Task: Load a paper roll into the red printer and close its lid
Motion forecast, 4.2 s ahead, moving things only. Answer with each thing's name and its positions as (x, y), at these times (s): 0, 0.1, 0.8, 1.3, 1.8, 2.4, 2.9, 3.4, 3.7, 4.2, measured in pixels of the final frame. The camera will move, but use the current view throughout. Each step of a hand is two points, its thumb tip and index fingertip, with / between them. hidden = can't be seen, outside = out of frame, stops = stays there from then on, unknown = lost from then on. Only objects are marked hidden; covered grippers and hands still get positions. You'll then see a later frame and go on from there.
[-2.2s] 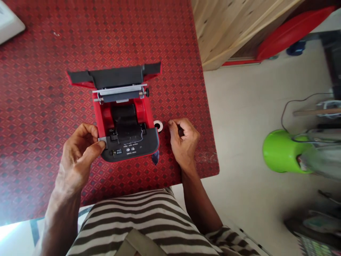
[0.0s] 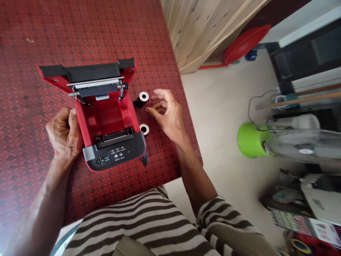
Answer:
red printer's black hinged lid: (90, 77) (90, 77) (90, 77) (90, 77) (90, 77) (90, 77) (90, 77) (90, 77) (98, 93) (106, 111)
black paper roll with white ends: (143, 130) (143, 130) (166, 124) (116, 126) (105, 122) (104, 125) (109, 123) stops
left hand: (76, 110)/(75, 129) (76, 110)/(75, 129) (75, 111)/(75, 129) (75, 113)/(75, 130) (76, 113)/(75, 130) (76, 113)/(75, 130) (67, 110)/(73, 127) unknown
right hand: (148, 109)/(152, 98) (155, 116)/(155, 109) (162, 137)/(159, 118) (120, 137)/(111, 121) (110, 124)/(107, 126) (111, 124)/(105, 129) (124, 152)/(116, 144) (127, 153)/(123, 142) (130, 153)/(124, 152) (130, 158)/(125, 150)

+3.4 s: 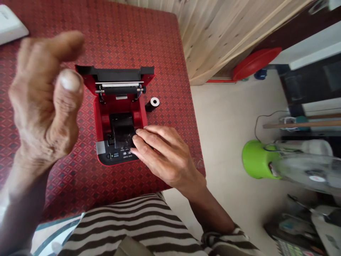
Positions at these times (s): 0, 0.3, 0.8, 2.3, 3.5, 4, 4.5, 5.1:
red printer's black hinged lid: (116, 76) (120, 92) (120, 110) (121, 111) (117, 76) stops
black paper roll with white ends: (121, 121) (121, 121) (121, 121) (121, 121) (121, 121) (121, 121) (116, 120) (174, 118)
right hand: (136, 150)/(134, 140) (140, 151)/(134, 149) (138, 156)/(135, 147) (154, 132)/(157, 143) (154, 132)/(157, 142) (145, 128)/(140, 130) (116, 116)/(117, 122) (166, 127)/(172, 112)

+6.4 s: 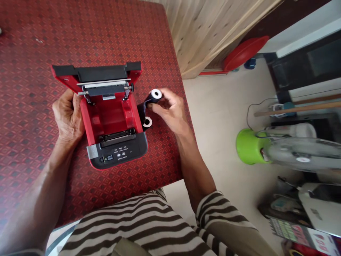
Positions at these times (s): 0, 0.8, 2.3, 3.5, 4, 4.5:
red printer's black hinged lid: (99, 76) (99, 76) (99, 76) (99, 76) (99, 76) (113, 97)
black paper roll with white ends: (152, 98) (109, 123) (111, 122) (114, 123) stops
left hand: (83, 90)/(82, 110) (79, 93)/(84, 108) (76, 130)/(81, 116) (111, 161)/(123, 145) (106, 162)/(111, 143) (109, 143)/(81, 103)
right hand: (147, 105)/(149, 97) (118, 124)/(111, 124) (131, 143)/(118, 143) (128, 147)/(122, 143) (123, 166)/(125, 148) (122, 170)/(127, 148)

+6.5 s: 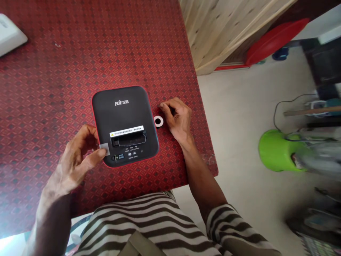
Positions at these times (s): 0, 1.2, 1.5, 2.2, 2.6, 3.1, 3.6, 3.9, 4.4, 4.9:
red printer's black hinged lid: (123, 111) (123, 111) (121, 101) (112, 76) stops
black paper roll with white ends: (126, 121) (126, 121) (126, 121) (126, 121) (119, 119) (157, 102) (155, 96) stops
black paper roll with white ends: (158, 122) (158, 122) (158, 122) (158, 122) (158, 122) (158, 122) (158, 122) (158, 122) (157, 123) (193, 117)
left hand: (102, 151)/(100, 142) (103, 148)/(105, 136) (106, 146)/(106, 137) (77, 85)/(81, 99) (82, 78)/(91, 98) (89, 82)/(93, 98) (92, 84)/(91, 99) stops
right hand: (162, 103)/(160, 111) (161, 104)/(160, 111) (162, 104)/(161, 112) (134, 121)/(127, 126) (118, 114)/(118, 120) (152, 118)/(153, 98) (149, 100)/(155, 94) (149, 105)/(153, 97) (157, 132)/(155, 117) (192, 130)/(177, 108)

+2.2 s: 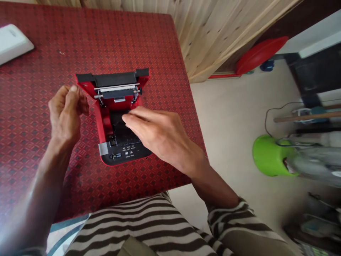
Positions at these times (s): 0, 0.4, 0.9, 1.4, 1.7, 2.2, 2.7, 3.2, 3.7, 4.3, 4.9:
black paper roll with white ends: (120, 119) (118, 121) (152, 105) stops
black paper roll with white ends: (153, 125) (153, 125) (153, 125) (153, 125) (153, 125) (153, 126) (181, 118) (153, 121) (130, 124) (115, 125) (115, 124)
left hand: (81, 89)/(84, 101) (86, 83)/(93, 102) (91, 87)/(94, 101) (94, 89)/(92, 103) (94, 89)/(91, 103) (96, 88)/(92, 102) (94, 88)/(93, 103) (93, 87)/(94, 104) stops
right hand: (132, 123)/(125, 127) (117, 116)/(117, 122) (147, 119)/(148, 102) (146, 104)/(151, 99) (146, 109)/(150, 101) (153, 134)/(151, 120) (182, 130)/(170, 112) (154, 134)/(138, 121) (130, 134)/(126, 119) (117, 123)/(115, 123) (118, 119)/(113, 120)

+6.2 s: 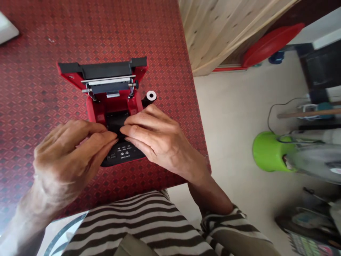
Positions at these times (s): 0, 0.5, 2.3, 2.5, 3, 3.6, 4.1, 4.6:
red printer's black hinged lid: (104, 73) (104, 73) (117, 97) (115, 106) (115, 107) stops
left hand: (104, 144)/(128, 137) (104, 156)/(124, 147) (110, 146)/(105, 99) (119, 162)/(119, 123) (124, 165)/(122, 129) (66, 128)/(70, 126) (83, 144)/(88, 144) (95, 147)/(91, 146)
right hand: (130, 134)/(123, 137) (138, 148)/(131, 145) (130, 167)/(129, 152) (130, 166)/(129, 152) (134, 166)/(131, 151) (170, 107)/(165, 116) (160, 106)/(159, 115) (160, 107)/(158, 115)

